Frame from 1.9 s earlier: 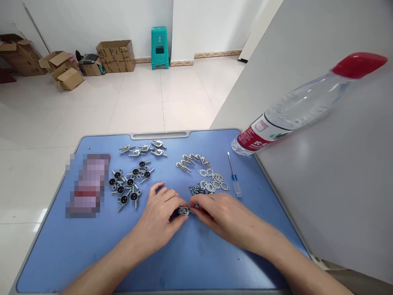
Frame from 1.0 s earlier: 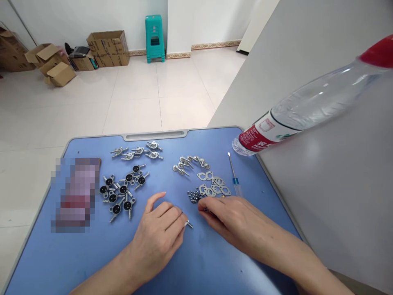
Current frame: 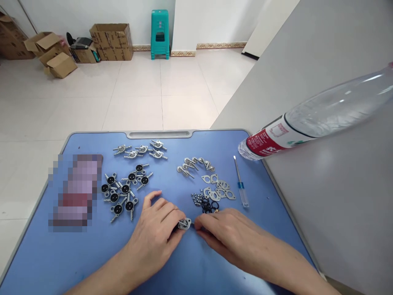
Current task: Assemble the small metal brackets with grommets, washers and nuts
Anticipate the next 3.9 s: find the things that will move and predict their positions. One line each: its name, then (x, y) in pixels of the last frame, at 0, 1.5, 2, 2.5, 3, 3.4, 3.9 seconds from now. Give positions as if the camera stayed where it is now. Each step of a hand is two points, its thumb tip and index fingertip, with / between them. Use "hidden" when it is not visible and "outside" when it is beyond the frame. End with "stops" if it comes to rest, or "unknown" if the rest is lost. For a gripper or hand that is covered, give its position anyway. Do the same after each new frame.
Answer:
small clear-handled screwdriver: hidden hidden hidden (227, 232) (207, 218) (204, 219) (204, 222)
right hand: (201, 228)/(207, 240) (200, 223)/(191, 225) (209, 226)/(192, 228) (218, 206)/(201, 191) (217, 216)/(200, 200) (213, 217)/(195, 210) (211, 221)/(198, 224)

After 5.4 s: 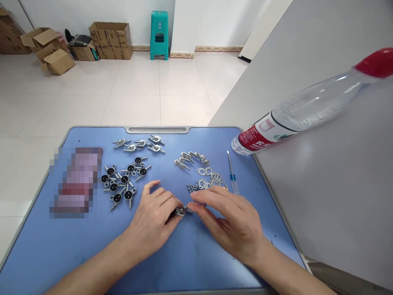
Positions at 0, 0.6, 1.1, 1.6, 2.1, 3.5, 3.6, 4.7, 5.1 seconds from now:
small clear-handled screwdriver: (189, 207) (194, 203) (197, 205) (197, 212) (195, 205) (197, 209) (197, 209) (193, 207) (194, 208)
right hand: (194, 202)/(186, 198) (200, 204)/(185, 194) (195, 203)/(190, 203) (197, 211)/(191, 211) (195, 203)/(198, 207) (203, 205)/(190, 201) (205, 205)/(189, 200) (199, 201)/(187, 204) (201, 202)/(190, 201)

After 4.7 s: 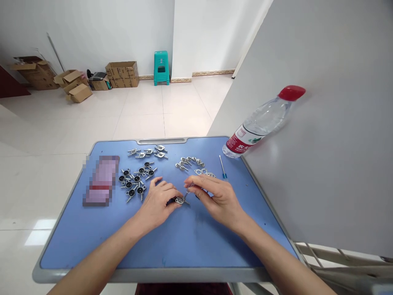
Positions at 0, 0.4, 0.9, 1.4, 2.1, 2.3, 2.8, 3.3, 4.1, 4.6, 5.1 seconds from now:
small clear-handled screwdriver: (189, 189) (189, 190) (184, 193) (183, 193) (181, 193) (181, 193) (180, 193) (180, 193) (182, 192) stops
right hand: (193, 185)/(184, 187) (194, 186)/(186, 185) (190, 192)/(179, 190) (188, 196)/(173, 196) (185, 194)/(173, 185) (187, 194)/(172, 188) (185, 193)/(173, 192) (188, 193)/(174, 190) (187, 193)/(175, 190) (186, 199)/(175, 203) (181, 200)/(177, 202)

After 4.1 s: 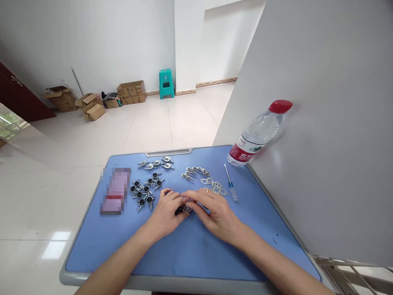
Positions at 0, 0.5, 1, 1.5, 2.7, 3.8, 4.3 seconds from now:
assembled silver bracket with cover plate: (185, 209) (185, 209) (183, 210) (186, 209) (187, 208) (186, 209) (149, 169)
small clear-handled screwdriver: (187, 201) (188, 202) (188, 203) (189, 204) (195, 201) (193, 202) (211, 184)
left hand: (187, 210)/(188, 209) (188, 209)/(186, 211) (189, 210)/(188, 211) (188, 212)/(188, 211) (188, 212)/(191, 210) (187, 211)/(190, 208) (153, 174)/(155, 171)
right hand: (191, 201)/(180, 199) (190, 207)/(181, 210) (186, 207)/(183, 210) (189, 201)/(184, 202) (196, 199)/(189, 196) (195, 198)/(190, 199) (210, 184)/(206, 182)

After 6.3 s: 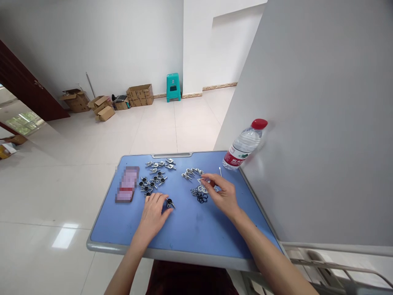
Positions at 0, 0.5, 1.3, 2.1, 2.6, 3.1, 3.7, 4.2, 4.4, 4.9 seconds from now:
small clear-handled screwdriver: (205, 181) (205, 180) (212, 185) hidden hidden hidden hidden hidden hidden hidden
metal bracket with black grommet: (169, 202) (177, 199) (178, 199) (178, 198) (178, 198) (178, 198) (178, 198) (179, 199) stops
left hand: (168, 206)/(170, 198) (181, 202)/(178, 199) (181, 204)/(178, 198) (168, 187)/(172, 187) (168, 188)/(172, 190) (166, 189)/(160, 202) (179, 204)/(177, 197) (179, 202)/(179, 200) stops
right hand: (203, 181)/(201, 179) (203, 181)/(200, 179) (209, 177)/(204, 174) (209, 183)/(203, 183) (208, 183)/(203, 183) (208, 183)/(203, 183) (208, 183)/(203, 183) (196, 179)/(195, 179) (190, 180)/(191, 180) (193, 180)/(192, 182)

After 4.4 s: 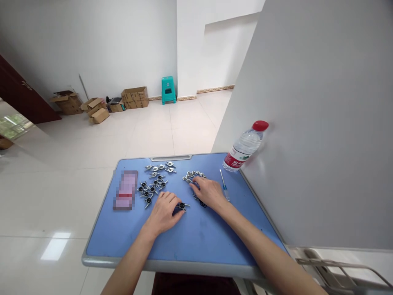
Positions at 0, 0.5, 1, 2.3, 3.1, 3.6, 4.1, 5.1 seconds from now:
small silver lever: hidden (194, 184) (190, 194) (186, 206) stops
right hand: (192, 184)/(193, 183) (195, 184)/(194, 186) (194, 194)/(193, 198) (190, 206)/(191, 209) (192, 205)/(192, 209) (193, 206)/(191, 210) (191, 208)/(191, 213) (196, 201)/(194, 205)

